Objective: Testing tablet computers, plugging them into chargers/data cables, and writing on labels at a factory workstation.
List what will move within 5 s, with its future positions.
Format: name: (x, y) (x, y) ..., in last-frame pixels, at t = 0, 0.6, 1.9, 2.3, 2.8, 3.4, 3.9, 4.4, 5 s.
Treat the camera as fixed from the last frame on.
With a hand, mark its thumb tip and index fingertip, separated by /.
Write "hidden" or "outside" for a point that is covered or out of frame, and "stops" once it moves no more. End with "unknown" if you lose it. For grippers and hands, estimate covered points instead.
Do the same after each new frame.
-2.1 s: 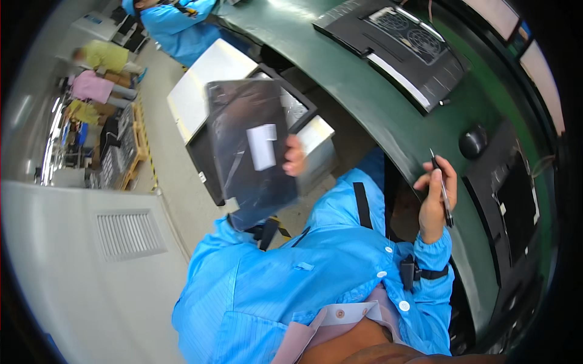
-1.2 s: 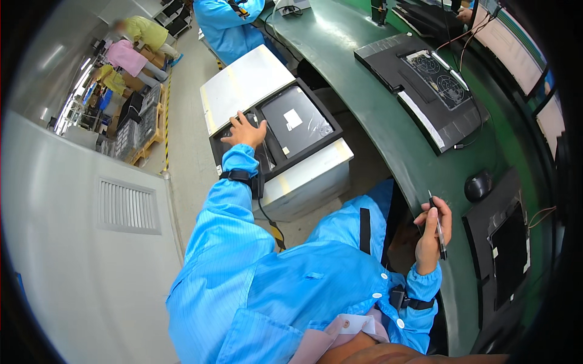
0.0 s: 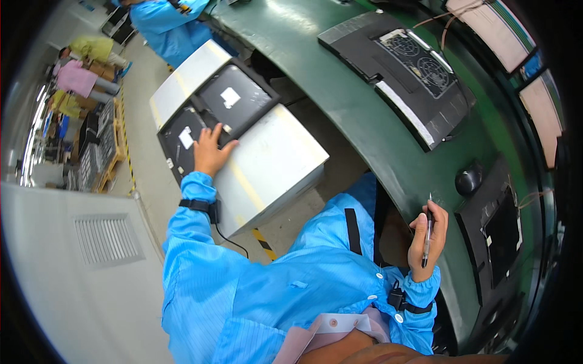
black pen: (427, 232) (444, 188) (449, 200) stops
black foam tray: (211, 118) (193, 98) stops
flat black foam tray: hidden hidden outside outside (436, 349) (431, 346) stops
black foam tray: hidden hidden hidden outside outside outside outside (340, 137) (250, 154)
left hand: (236, 145)/(219, 126) (310, 116)/(308, 93) (449, 249)/(458, 252) (450, 247)/(459, 248) (448, 246)/(458, 247) (449, 250)/(456, 252) (428, 291)/(465, 271) (250, 182)/(271, 159) (261, 177)/(279, 185)
right hand: (424, 216)/(429, 201) (440, 209)/(445, 212) outside outside (433, 363)/(426, 357) outside outside (475, 235)/(481, 214) (495, 283)/(501, 278)

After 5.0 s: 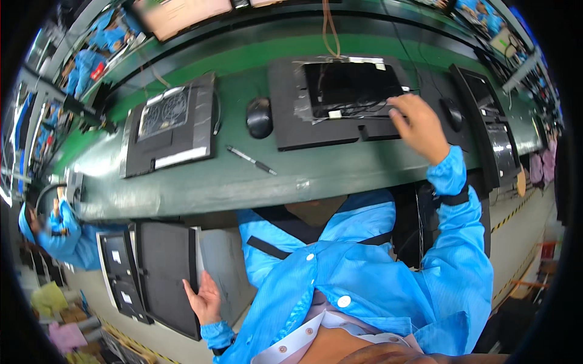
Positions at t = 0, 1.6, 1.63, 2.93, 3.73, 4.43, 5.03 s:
black pen: (251, 160) (246, 161) (249, 160) (313, 170) (281, 165) stops
tablet in plastic film: (353, 88) (203, 221) (203, 221) (163, 255) (156, 249) stops
left hand: (186, 280)/(201, 272) (185, 238)/(187, 225) (187, 238)/(189, 224) (152, 265)/(155, 257) (189, 249)/(173, 241) (272, 173)/(271, 174) (272, 172)/(270, 173)
right hand: (396, 114)/(394, 103) (263, 169)/(261, 155) (264, 170)/(262, 157) (292, 164)/(287, 149) (303, 173)/(305, 153) (447, 116)/(455, 102) (448, 116)/(451, 103)

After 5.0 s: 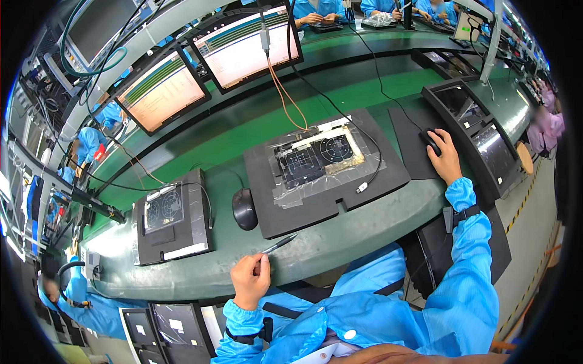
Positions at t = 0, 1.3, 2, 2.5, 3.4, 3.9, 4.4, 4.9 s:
tablet in plastic film: (460, 106) (457, 100) (312, 211) (217, 254) (158, 267) (161, 263) stops
left hand: (265, 257)/(263, 258) (259, 260)/(260, 263) (256, 240)/(310, 232) (175, 297)/(196, 283) (179, 276)/(169, 264) (183, 274)/(171, 262) stops
right hand: (431, 148)/(431, 133) (472, 98)/(473, 103) (360, 171)/(347, 162) (221, 223)/(222, 220) (233, 221)/(231, 199) (231, 221)/(230, 198) (232, 216)/(236, 196) (223, 215)/(216, 210)

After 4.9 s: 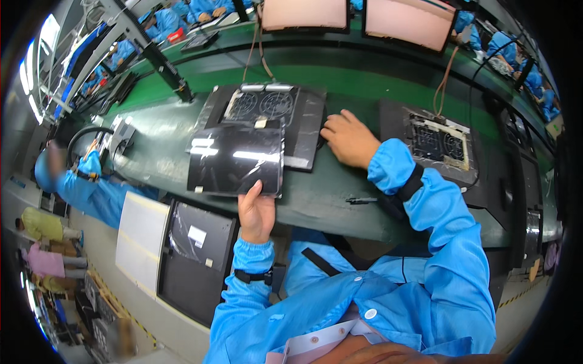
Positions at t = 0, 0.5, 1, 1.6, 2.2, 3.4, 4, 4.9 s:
tablet in plastic film: (237, 159) (243, 158) (242, 158) (244, 155) (263, 111) (268, 113) stops
black foam tray: (536, 144) (536, 144) (536, 144) (536, 144) (536, 144) (536, 144) (488, 112) (537, 192)
tablet in plastic film: hidden hidden hidden hidden hidden (480, 103) (480, 103) (537, 162)
black cable with plug: (330, 122) (333, 123) (328, 127) (334, 124) (348, 109) stops
left hand: (259, 183)/(255, 165) (255, 183)/(256, 168) (257, 182)/(258, 168) (266, 179)/(265, 163) (287, 127)/(302, 134) (276, 184)/(274, 174) (281, 185)/(284, 177) (282, 187)/(284, 177)
right hand: (333, 143)/(327, 135) (305, 156)/(301, 147) (302, 162)/(299, 155) (301, 161)/(300, 154) (311, 142)/(297, 126) (521, 141)/(519, 139) (507, 124)/(502, 131) (537, 194)/(533, 187)

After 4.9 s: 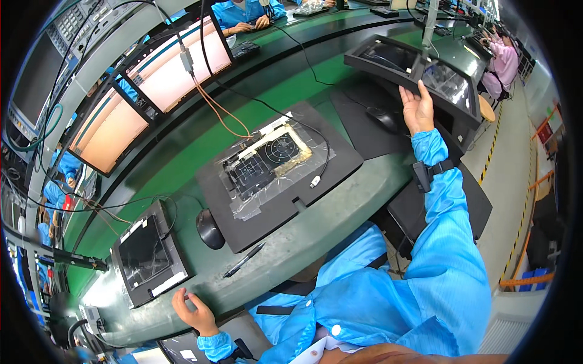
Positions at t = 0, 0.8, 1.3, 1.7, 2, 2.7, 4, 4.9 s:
black foam tray: (417, 77) (419, 89) stops
tablet in plastic film: (389, 56) (393, 62) (404, 65) (291, 237) (232, 259) (222, 257) (223, 256) (249, 201)
black cable with silver plug: (327, 151) (327, 151) (327, 151) (327, 151) (327, 151) (292, 201) (304, 198) (322, 147)
black computer mouse: (383, 119) (383, 119) (383, 119) (383, 119) (372, 129) (382, 119) stops
left hand: (189, 296)/(183, 290) (186, 298)/(182, 292) (256, 280)/(246, 260) (295, 278)/(294, 252) (244, 285)/(237, 267) (226, 282)/(230, 268) (231, 281)/(234, 266) (301, 254)/(304, 239)
right hand: (417, 81)/(408, 80) (412, 56)/(414, 62) (438, 74)/(427, 65) (337, 181)/(335, 178) (364, 137)/(363, 117) (276, 242)/(271, 234) (282, 245)/(280, 240) (308, 170)/(297, 170)

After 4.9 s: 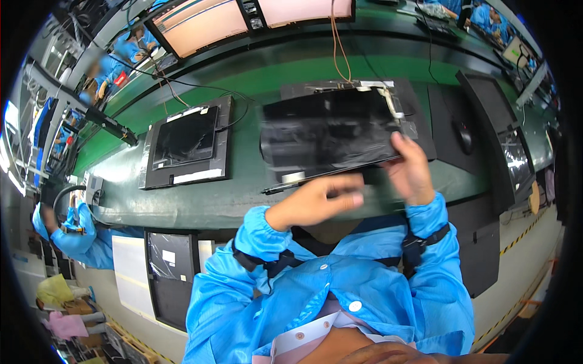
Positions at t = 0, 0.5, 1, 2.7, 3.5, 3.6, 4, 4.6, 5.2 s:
tablet in plastic film: (330, 132) (368, 114) stops
black foam tray: hidden hidden hidden (495, 290) (471, 271) (471, 271) (471, 271) (471, 271) hidden
tablet in plastic film: hidden hidden hidden (485, 307) (456, 268) (456, 269) (468, 280) (502, 132) (491, 108)
black cable with silver plug: (415, 123) (426, 110) (426, 110) (426, 110) (426, 110) (426, 110) (426, 110) (426, 110) hidden
left hand: (363, 200)/(366, 191) (342, 155)/(320, 112) (336, 148)/(324, 117) (337, 233)/(348, 220) (322, 213)/(327, 206) (324, 212)/(331, 205) (330, 223)/(337, 215) (328, 216)/(333, 210) (333, 224)/(334, 212)
right hand: (397, 133)/(387, 128) (417, 117)/(407, 115) (409, 144)/(409, 128) (471, 329)/(474, 327) (460, 269)/(475, 273) (460, 269)/(475, 273) (480, 278)/(484, 281) (523, 147)/(519, 144) (504, 120)/(504, 122)

